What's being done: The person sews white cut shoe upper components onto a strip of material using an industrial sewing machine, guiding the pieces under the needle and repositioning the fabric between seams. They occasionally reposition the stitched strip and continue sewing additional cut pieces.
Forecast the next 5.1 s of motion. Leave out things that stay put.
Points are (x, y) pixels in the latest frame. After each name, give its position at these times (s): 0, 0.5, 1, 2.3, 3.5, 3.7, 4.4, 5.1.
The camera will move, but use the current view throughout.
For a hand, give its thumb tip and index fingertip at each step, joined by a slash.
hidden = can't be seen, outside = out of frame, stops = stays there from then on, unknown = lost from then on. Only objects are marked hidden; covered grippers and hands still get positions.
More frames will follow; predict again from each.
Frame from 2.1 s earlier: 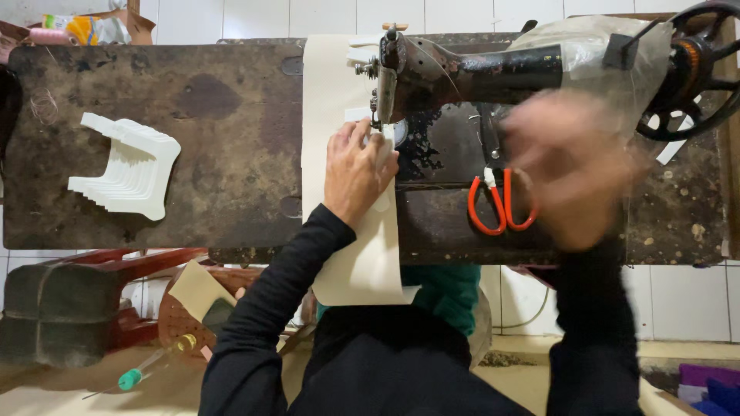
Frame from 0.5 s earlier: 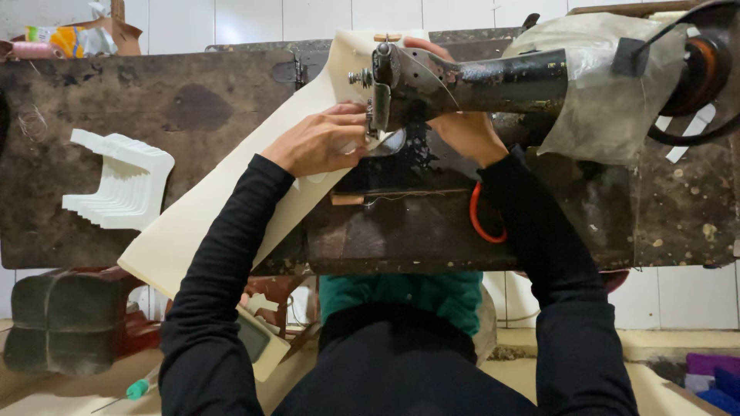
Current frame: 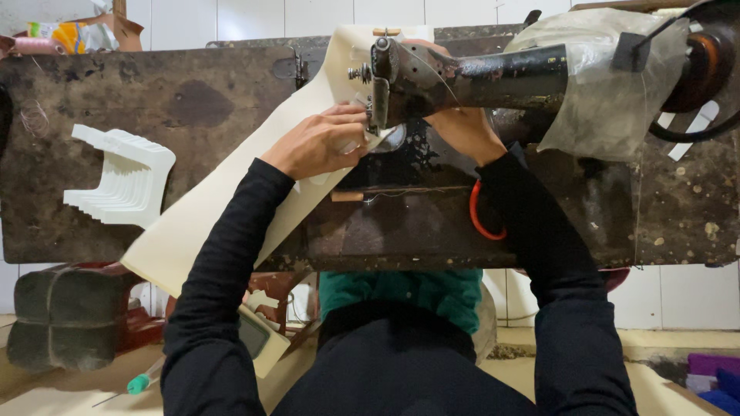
long cream material strip: (275, 176) (322, 207) (334, 236) (297, 267) (305, 293) (302, 298) (282, 321) (276, 345)
white U-shaped shoe piece: (338, 159) (353, 191) (368, 214) (314, 240) (331, 248) (325, 252) (313, 261) (295, 280)
left hand: (362, 156)/(356, 146) (370, 186)/(364, 166) (374, 208)/(362, 187) (321, 261)/(314, 233) (327, 265)/(322, 235) (323, 265)/(323, 242) (312, 281)/(315, 263) (289, 303)/(296, 291)
right hand: (412, 104)/(410, 70) (410, 132)/(413, 130) (367, 340)/(375, 313) (336, 231)/(328, 213) (363, 271)/(350, 255) (357, 277)/(344, 262) (365, 241)/(358, 217) (338, 277)/(333, 262)

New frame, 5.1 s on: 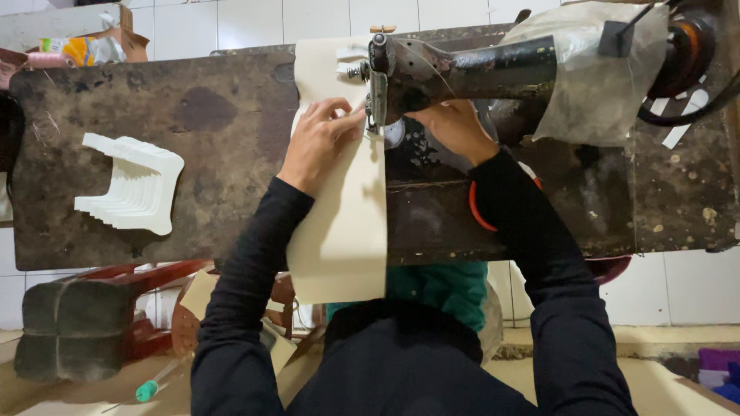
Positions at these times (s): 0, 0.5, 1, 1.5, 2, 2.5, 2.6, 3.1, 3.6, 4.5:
long cream material strip: (343, 179) (353, 188) (369, 191) (372, 195) (347, 212) (369, 168) (369, 168) (369, 168) (53, 400) (102, 381)
white U-shaped shoe piece: (363, 106) (344, 112) (336, 121) (336, 123) (331, 134) (374, 87) stops
white U-shaped shoe piece: hidden hidden hidden hidden hidden (54, 217) (54, 217) outside (56, 410) (122, 375)
black sewing machine handwheel: (688, 55) (688, 55) (688, 55) (688, 55) (665, 84) (567, 155) stops
left hand: (357, 132)/(363, 118) (347, 144)/(343, 126) (351, 154)/(343, 140) (349, 161)/(344, 147) (334, 170)/(334, 149) (195, 218)/(169, 200) (134, 225)/(102, 215) outside (77, 393)/(66, 377) (125, 346)/(126, 336)
right hand: (399, 109)/(394, 96) (389, 112)/(387, 112) (383, 109)/(375, 94) (390, 123)/(396, 133) (681, 76)/(666, 74) (569, 208)/(559, 206) (456, 214)/(451, 211) (50, 254)/(32, 219) outside/(104, 371) outside/(141, 371)

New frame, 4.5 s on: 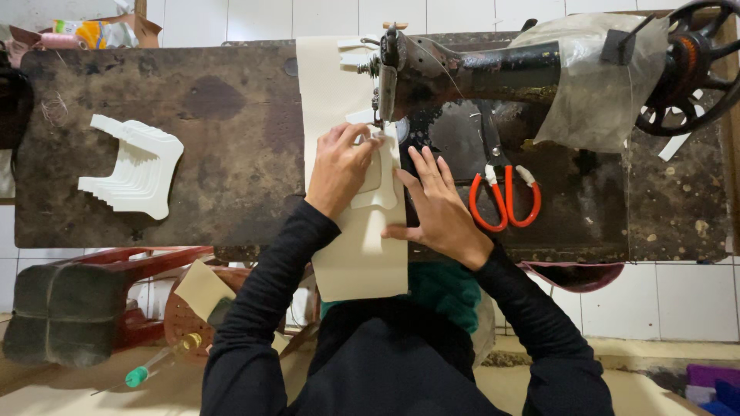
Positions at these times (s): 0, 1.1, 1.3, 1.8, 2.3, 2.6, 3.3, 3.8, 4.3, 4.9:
long cream material strip: (355, 179) (342, 168) (313, 161) (294, 122) (309, 123) (307, 123) (360, 166) (373, 179) (369, 176) (373, 153)
white U-shaped shoe piece: (370, 90) (375, 85) hidden hidden hidden hidden (379, 86) (378, 89) (381, 88) (384, 70)
white U-shaped shoe piece: (386, 168) (379, 159) (363, 152) (356, 131) (369, 135) (369, 133) (397, 157) (406, 164) (403, 167) (406, 142)
left hand: (370, 153)/(379, 140) (387, 154)/(382, 136) (375, 153)/(375, 137) (371, 142)/(380, 125) (378, 143)/(375, 133) (378, 143)/(374, 131) (403, 157)/(393, 136) (404, 169)/(409, 147) (403, 186)/(398, 154) (404, 167)/(401, 133)
right hand: (382, 235)/(398, 169) (720, 91)/outside (535, 112)/(546, 106) (413, 69)/(409, 34) (429, 88)/(434, 29) (427, 87)/(425, 83) (432, 95)/(433, 79) (394, 237)/(426, 171) (413, 217)/(427, 165) (423, 145)/(412, 125)

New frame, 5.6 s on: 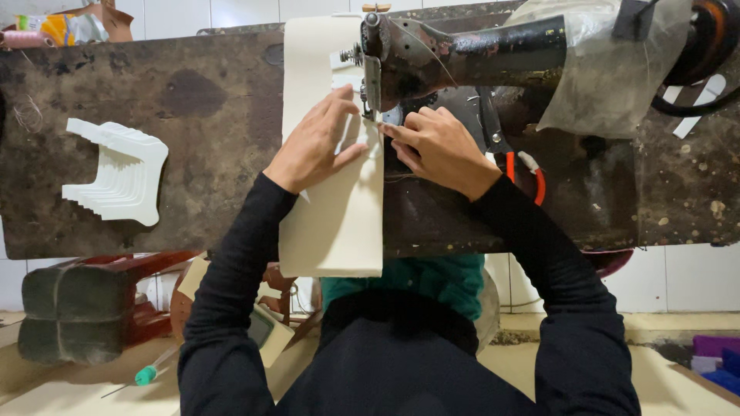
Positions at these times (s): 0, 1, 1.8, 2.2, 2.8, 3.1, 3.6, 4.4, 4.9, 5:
long cream material strip: (335, 156) (327, 140) (344, 150) (354, 151) (359, 152) (360, 153) (356, 153) (336, 154) (346, 146) (353, 142)
white U-shaped shoe piece: (350, 55) hidden (340, 48) (325, 45) (325, 43) (329, 39) (330, 40) (371, 28) stops
white U-shaped shoe piece: (365, 127) (354, 95) (353, 94) (342, 93) (341, 91) (345, 90) (352, 87) (391, 73) stops
white U-shaped shoe piece: hidden hidden hidden hidden hidden hidden hidden (146, 167) (270, 148) (338, 148)
left hand: (365, 146)/(351, 111) (353, 117)/(358, 107) (348, 129)/(348, 112) (359, 142)/(350, 127) (358, 143)/(351, 126) (361, 139)/(355, 122) (355, 138)/(356, 114) (208, 189)/(179, 178) (273, 172)/(266, 172) (339, 168)/(332, 162)
right hand: (397, 149)/(383, 128) (399, 87)/(396, 77) (397, 89)/(393, 80) (394, 87)/(389, 71) (402, 87)/(399, 83) (511, 106)/(498, 93) outside (388, 58)/(377, 36) (393, 198)/(416, 129) (392, 206)/(415, 133)

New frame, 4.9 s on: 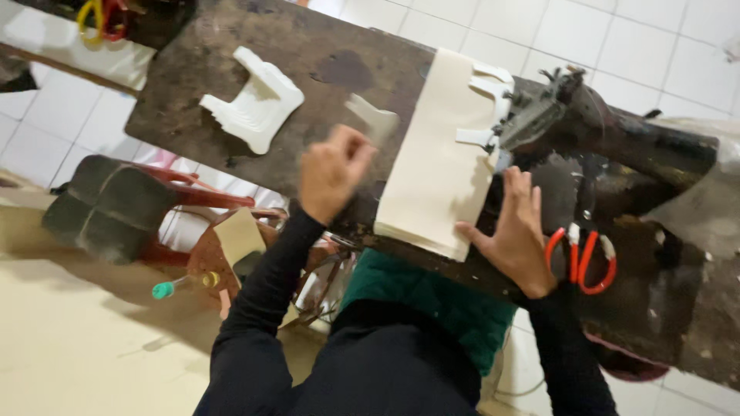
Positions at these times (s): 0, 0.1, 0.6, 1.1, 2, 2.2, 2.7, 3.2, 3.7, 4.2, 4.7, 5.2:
long cream material strip: (439, 156) (448, 155) (462, 156) (467, 151) (464, 148) (461, 133) (459, 123) (476, 126) (475, 132) (479, 149) (483, 157) (482, 150)
white U-shaped shoe piece: (499, 113) (499, 113) (499, 113) (499, 113) (499, 117) hidden hidden hidden hidden (503, 124) stops
white U-shaped shoe piece: (377, 125) (440, 152) (493, 192) (506, 186) (502, 183) (491, 168) (489, 154) (500, 160) (500, 166) (518, 192) (519, 200) (518, 191)
left hand: (365, 148)/(358, 146) (428, 171)/(422, 164) (481, 176)/(496, 166) (506, 183)/(502, 166) (505, 181)/(506, 165) (499, 172)/(502, 158) (495, 161)/(498, 153) (502, 168)/(501, 160) (504, 177)/(505, 165) (519, 193)/(513, 175) (507, 211)/(521, 188) (501, 210)/(511, 180)
right hand: (460, 224)/(514, 168) (456, 231)/(512, 171) (471, 242)/(514, 186) (506, 237)/(533, 192) outside (556, 148)/(557, 140) (554, 144)/(569, 114) (591, 130)/(604, 96) (569, 140)/(569, 128) (552, 162)/(560, 180) (500, 252)/(540, 223) (535, 198)/(536, 175)

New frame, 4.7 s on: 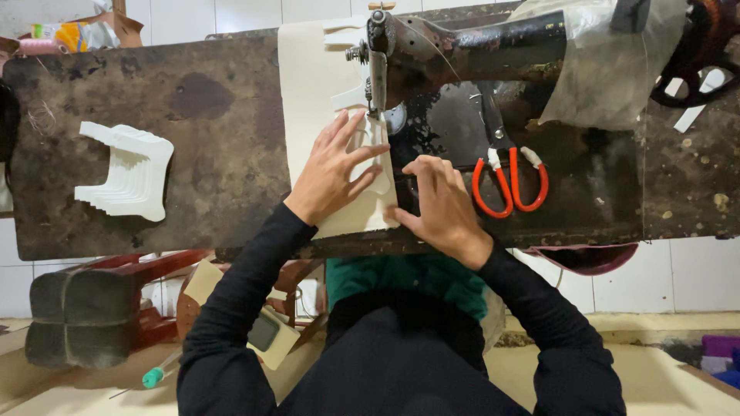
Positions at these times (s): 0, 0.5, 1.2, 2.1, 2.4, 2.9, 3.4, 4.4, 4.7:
long cream material strip: (330, 127) (327, 120) (337, 109) (340, 97) (342, 91) (339, 77) (339, 78) (321, 89) (320, 92)
white U-shaped shoe piece: (361, 79) (358, 72) (364, 59) (359, 47) (362, 40) (362, 32) (362, 25) (339, 29) (341, 31)
white U-shaped shoe piece: (377, 156) (370, 150) (380, 132) (376, 120) (375, 110) (368, 89) (369, 82) (355, 77) (353, 83)
left hand: (378, 170)/(379, 141) (372, 171)/(367, 138) (377, 159)/(374, 122) (374, 134)/(368, 102) (373, 127)/(372, 101) (366, 109)/(372, 95) (363, 113)/(372, 94) (374, 127)/(367, 108) (372, 134)/(366, 116)
right hand: (388, 212)/(408, 169) (394, 145)/(385, 123) (407, 140)/(392, 119) (410, 138)/(394, 117) (410, 135)/(395, 116) (419, 77)/(413, 57) (407, 85)/(403, 62) (408, 75)/(406, 60) (414, 70)/(409, 65)

